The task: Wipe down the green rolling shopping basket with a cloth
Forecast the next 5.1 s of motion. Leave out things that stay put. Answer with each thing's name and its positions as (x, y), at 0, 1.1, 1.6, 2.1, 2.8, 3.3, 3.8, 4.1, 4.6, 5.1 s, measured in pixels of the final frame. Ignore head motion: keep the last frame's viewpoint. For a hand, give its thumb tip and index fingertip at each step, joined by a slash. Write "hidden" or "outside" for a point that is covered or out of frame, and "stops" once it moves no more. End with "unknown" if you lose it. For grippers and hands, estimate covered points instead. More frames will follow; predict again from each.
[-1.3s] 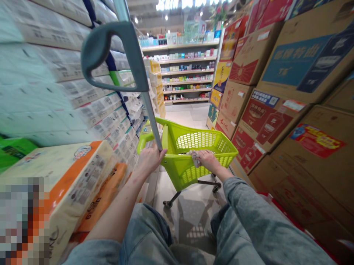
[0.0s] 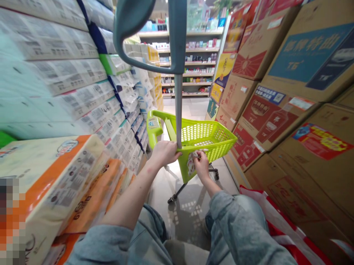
green rolling shopping basket: (194, 142) (197, 146) (197, 147) (196, 143) (195, 147) (197, 146) (196, 150) (199, 150) (193, 153) (197, 143)
crumpled grey-white cloth: (193, 162) (200, 183) (197, 172) (193, 157) (210, 154) (182, 162) (178, 164) (172, 151) (173, 89) (179, 130)
left hand: (181, 153)/(174, 150) (181, 155)/(173, 151) (181, 156)/(173, 152) (180, 155)/(174, 152) (180, 157)/(173, 154) (179, 158)/(175, 155) (162, 146)/(161, 155) (164, 146)/(164, 156) (164, 146)/(165, 155) (168, 146)/(169, 153)
right hand: (195, 156)/(194, 155) (202, 182)/(199, 179) unknown

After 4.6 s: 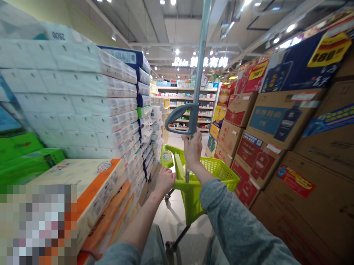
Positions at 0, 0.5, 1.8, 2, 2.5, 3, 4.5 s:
green rolling shopping basket: (196, 180) (199, 173) (201, 167) (201, 167) (198, 167) stops
crumpled grey-white cloth: (186, 138) (187, 162) (199, 178) (200, 178) (203, 174) (204, 175) hidden
left hand: (175, 173)/(174, 181) (178, 173)/(177, 180) (195, 174)/(191, 179) (196, 174)/(191, 179) (201, 175)/(197, 178) stops
right hand: (186, 135)/(194, 127) (187, 161)/(190, 157) (199, 168)/(197, 172) (200, 168)/(198, 171) (207, 169)/(203, 169) (212, 169)/(205, 168) unknown

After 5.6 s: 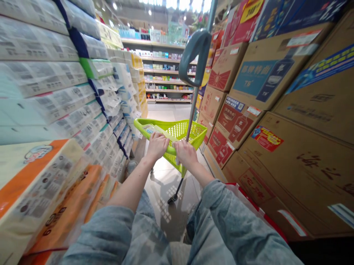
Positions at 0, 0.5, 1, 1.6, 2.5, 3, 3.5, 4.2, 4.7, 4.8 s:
green rolling shopping basket: (174, 137) (174, 137) (174, 137) (172, 138) (175, 140) (174, 138) (174, 140) (169, 142) stops
crumpled grey-white cloth: (177, 155) (177, 152) (175, 151) (181, 151) (184, 146) (180, 146) (187, 147) (188, 152) (184, 141) (179, 142)
left hand: (168, 139)/(168, 146) (168, 138)/(168, 145) (169, 138)/(170, 144) (172, 139)/(172, 145) (173, 139)/(172, 134) (173, 139)/(173, 135) (170, 134)/(167, 137) (170, 135)/(167, 141) stops
right hand: (175, 144)/(176, 146) (176, 146)/(175, 145) (172, 145)/(173, 144) (176, 141)/(177, 149) (183, 146)/(184, 145) (180, 143)/(183, 146) (186, 139)/(188, 145) (182, 137)/(186, 145) (183, 136)/(184, 138) (177, 139)/(180, 135)

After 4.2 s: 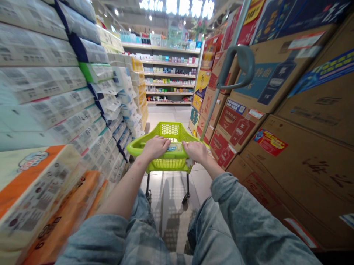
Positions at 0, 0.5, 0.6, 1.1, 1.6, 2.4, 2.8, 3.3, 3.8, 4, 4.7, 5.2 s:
crumpled grey-white cloth: (189, 158) (184, 146) (180, 147) (182, 147) (167, 148) (186, 148) (174, 145) (199, 144) (177, 147) (180, 147) (171, 153) (183, 156)
left hand: (171, 140)/(168, 145) (171, 141)/(168, 146) (170, 142)/(168, 147) (161, 141)/(156, 149) (162, 144)/(159, 150) (164, 145)/(161, 152) (165, 144)/(162, 150) (169, 144)/(165, 151) (167, 142)/(166, 149) (158, 143)/(158, 153) (160, 142)/(162, 141) (163, 145)/(169, 144)
right hand: (183, 142)/(187, 150) (184, 141)/(185, 143) (178, 145)/(181, 140) (184, 147)/(179, 138) (169, 150)/(162, 140) (180, 135)/(179, 140) (177, 147)/(175, 139) (203, 146)/(200, 140) (179, 142)/(178, 144) (180, 141)/(181, 143) (169, 148)/(171, 152) (179, 150)/(180, 154)

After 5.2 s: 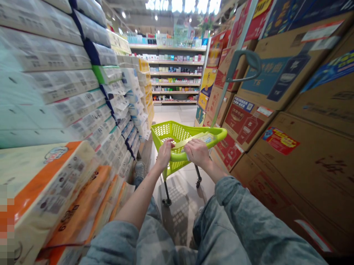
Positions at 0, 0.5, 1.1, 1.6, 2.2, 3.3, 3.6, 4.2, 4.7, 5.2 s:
crumpled grey-white cloth: (188, 153) (191, 167) (188, 163) (199, 152) (202, 166) (199, 155) (190, 157) (195, 145) (194, 151) (201, 156)
left hand: (169, 141)/(174, 141) (171, 143)/(175, 142) (173, 146)/(178, 143) (180, 148)/(183, 148) (183, 150)/(184, 153) (177, 147)/(181, 148) (176, 147)/(178, 146) (182, 155)/(182, 147) (186, 156)/(186, 148) (193, 158)/(192, 149)
right hand: (185, 146)/(186, 151) (178, 146)/(182, 152) (185, 149)/(185, 156) (200, 148)/(199, 153) (194, 150)/(195, 153) (198, 147)/(197, 153) (191, 142)/(191, 149) (198, 140)/(198, 146) (197, 156)/(195, 150) (200, 146)/(203, 150)

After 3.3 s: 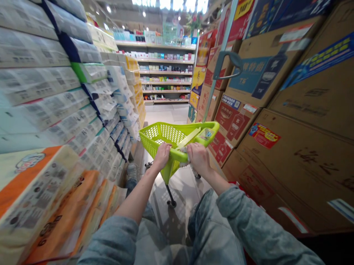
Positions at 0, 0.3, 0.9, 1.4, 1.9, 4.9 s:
green rolling shopping basket: (173, 145) (173, 144) (169, 146) (170, 146) (172, 147) (176, 153)
crumpled grey-white cloth: (189, 154) (180, 156) (185, 144) (184, 150) (191, 154) (199, 148)
left hand: (168, 146)/(172, 147) (166, 147)/(169, 145) (173, 155)/(173, 146) (176, 155)/(176, 147) (183, 157)/(182, 148) (186, 164)/(183, 159)
right hand: (188, 145)/(187, 152) (180, 141)/(181, 148) (187, 138)/(188, 145) (187, 154)/(185, 149) (190, 144)/(193, 148) (200, 150)/(201, 150)

